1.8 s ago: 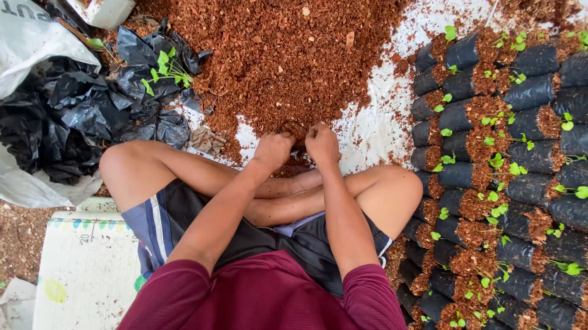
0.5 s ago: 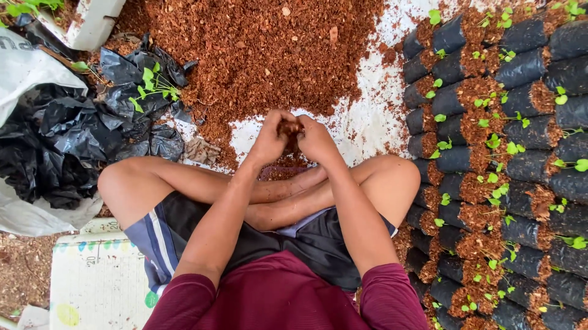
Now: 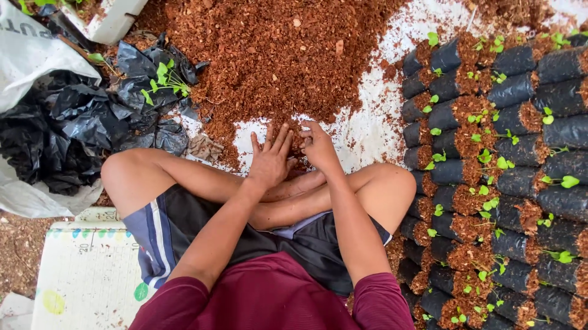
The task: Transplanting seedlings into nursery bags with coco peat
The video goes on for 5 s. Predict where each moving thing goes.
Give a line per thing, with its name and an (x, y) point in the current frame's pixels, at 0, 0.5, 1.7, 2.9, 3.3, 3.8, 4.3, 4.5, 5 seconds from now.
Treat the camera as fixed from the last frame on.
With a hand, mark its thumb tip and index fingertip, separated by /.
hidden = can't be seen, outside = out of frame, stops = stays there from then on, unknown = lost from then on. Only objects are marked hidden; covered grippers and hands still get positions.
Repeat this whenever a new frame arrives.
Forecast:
black nursery bag filled with coco peat: (296, 143) (293, 146) (275, 147) stops
bunch of green seedlings: (166, 81) (166, 81) (278, 93) (273, 97) (272, 99) (277, 99) (298, 104) (297, 97) (268, 96)
small thin-stemmed seedling: hidden hidden hidden hidden hidden hidden (242, 98) (203, 90) (210, 89)
left hand: (297, 158)/(292, 134) (290, 146)/(282, 123) (266, 120)/(267, 114) (260, 125)/(262, 121) (262, 131)/(262, 127) (255, 125)/(256, 122) (227, 116)/(230, 113) (201, 116)/(196, 112) (263, 124)/(262, 121)
right hand: (309, 141)/(305, 124) (304, 137)/(307, 128) (281, 123)/(279, 120) (281, 123)/(277, 119) (278, 122)/(275, 118) (287, 122)/(284, 118) (307, 123)/(307, 117) (309, 119)/(306, 115) (276, 124)/(273, 124)

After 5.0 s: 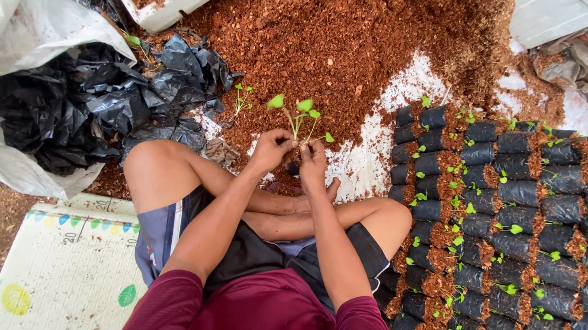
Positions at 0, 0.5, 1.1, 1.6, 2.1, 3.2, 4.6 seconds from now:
black nursery bag filled with coco peat: (292, 163) (292, 163) (292, 163) (307, 164) (296, 165) hidden (278, 169)
bunch of green seedlings: (297, 117) (230, 92) (211, 91) stops
left hand: (294, 142)/(293, 139) (252, 112)/(251, 114) (302, 163)/(319, 152) (306, 158)/(309, 154) (306, 161)/(307, 154) (297, 163)/(300, 158) (290, 157)/(290, 149)
right hand: (304, 144)/(302, 143) (326, 149)/(327, 147) (306, 158)/(317, 147) (316, 165)/(326, 145) (311, 156)/(311, 156) (306, 173)/(311, 164) (293, 175)/(296, 158)

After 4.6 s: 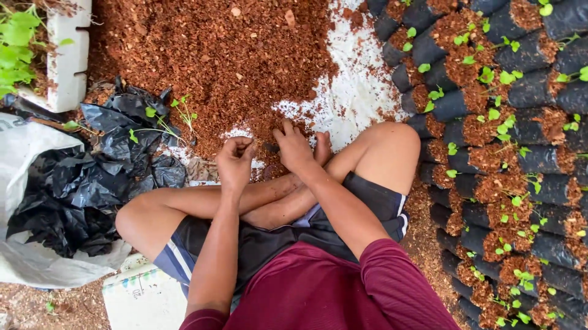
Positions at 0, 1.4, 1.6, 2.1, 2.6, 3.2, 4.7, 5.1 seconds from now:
black nursery bag filled with coco peat: (269, 149) (267, 152) (266, 151) (275, 139) (267, 141) (276, 142) (434, 216) (469, 286)
two-leaf seedling: hidden (257, 128) (266, 126) (266, 126) (268, 129) (273, 126) (470, 219) (505, 311)
left hand: (256, 145)/(251, 139) (260, 129)/(267, 126) (249, 111)/(256, 107) (255, 126)/(270, 114) (255, 145)/(255, 134) (269, 137)/(262, 133) (461, 247)/(499, 214) (444, 267)/(482, 239)
right hand: (283, 150)/(276, 132) (279, 158)/(277, 143) (279, 156)/(275, 142) (285, 145)/(287, 124) (273, 137)/(272, 126) (286, 138)/(284, 117) (470, 262)/(491, 239) (499, 312)/(498, 305)

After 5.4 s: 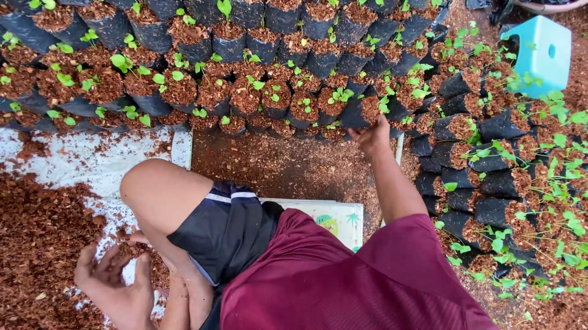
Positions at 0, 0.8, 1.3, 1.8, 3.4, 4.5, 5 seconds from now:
two-leaf seedling: (382, 105) (372, 100) (369, 94) stops
black nursery bag with seedling: (407, 97) (407, 97) (406, 98) (405, 97) (381, 100) hidden hidden
left hand: (146, 254)/(91, 249) (143, 276)/(111, 277) unknown
right hand: (375, 117)/(371, 114) (363, 105)/(364, 104) (403, 109)/(407, 114) (410, 98)/(411, 114) (390, 116)/(393, 115) (371, 154)/(375, 165) (411, 116)/(413, 109)

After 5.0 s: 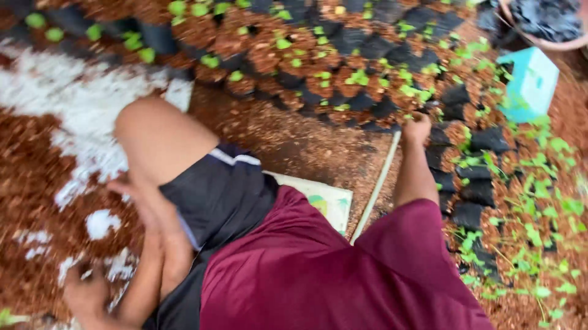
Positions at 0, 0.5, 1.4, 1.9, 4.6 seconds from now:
left hand: (98, 259)/(89, 257) (112, 262)/(101, 258) (115, 262)/(103, 258) (116, 262)/(103, 257) outside
right hand: (407, 117)/(410, 111) (389, 117)/(389, 113) (384, 123)/(399, 111) (391, 118)/(390, 114) unknown

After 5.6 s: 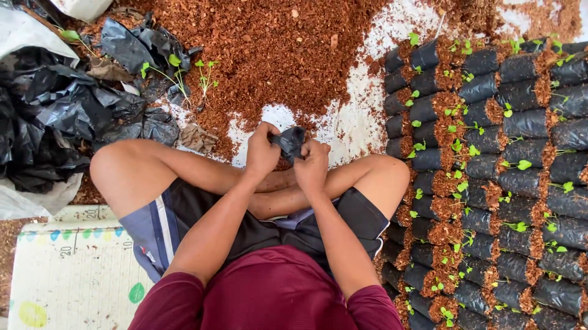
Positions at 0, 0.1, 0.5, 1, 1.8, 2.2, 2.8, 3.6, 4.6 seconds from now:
black plastic nursery bag: (289, 142) (287, 138) (285, 138) (288, 140) (285, 141) (279, 129) (277, 111) (272, 113) (291, 129)
left hand: (275, 142)/(276, 132) (271, 143)/(272, 131) (269, 139)/(267, 128) (270, 144)/(267, 133) (272, 140)/(278, 131) (266, 130)/(273, 124) (229, 36)/(232, 27) (240, 30)/(225, 2) (276, 130)/(279, 132)
right hand: (297, 155)/(304, 156) (301, 157)/(308, 150) (299, 153)/(308, 139) (301, 147)/(308, 143) (299, 136)/(295, 133) (291, 134)/(288, 123) (292, 124)/(285, 110) (280, 122)/(279, 104) (282, 136)/(285, 121)

